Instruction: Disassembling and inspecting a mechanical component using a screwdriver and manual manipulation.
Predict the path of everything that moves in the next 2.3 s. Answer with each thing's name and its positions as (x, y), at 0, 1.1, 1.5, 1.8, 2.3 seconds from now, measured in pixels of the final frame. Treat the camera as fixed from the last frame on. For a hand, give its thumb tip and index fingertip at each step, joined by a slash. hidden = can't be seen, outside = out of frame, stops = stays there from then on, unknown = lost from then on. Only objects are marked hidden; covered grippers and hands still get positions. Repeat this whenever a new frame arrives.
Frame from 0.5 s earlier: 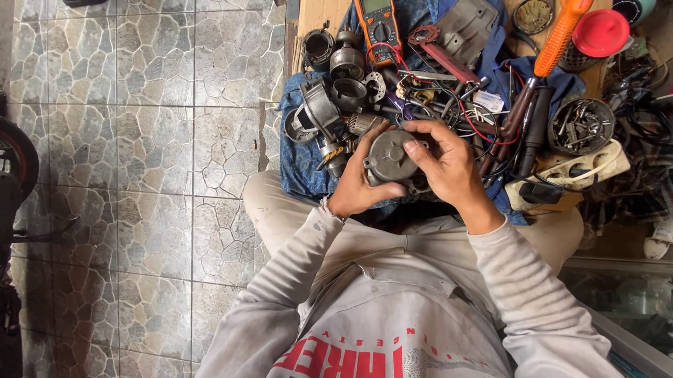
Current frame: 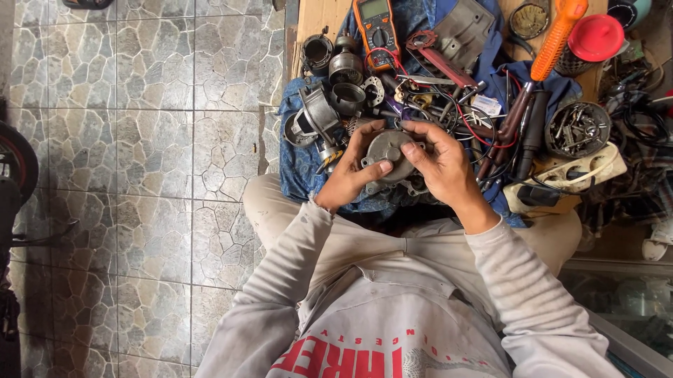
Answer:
gray metal starter motor with round end cap: (391, 156) (394, 156) (398, 155) (396, 156) (397, 139)
left hand: (390, 167)/(383, 122) (404, 186)/(380, 127) (400, 188)/(385, 129) (402, 189)/(383, 129) (404, 180)/(383, 129)
right hand: (407, 148)/(404, 127) (390, 180)/(376, 121) (400, 181)/(377, 121) (399, 187)/(369, 128) (374, 172)/(402, 104)

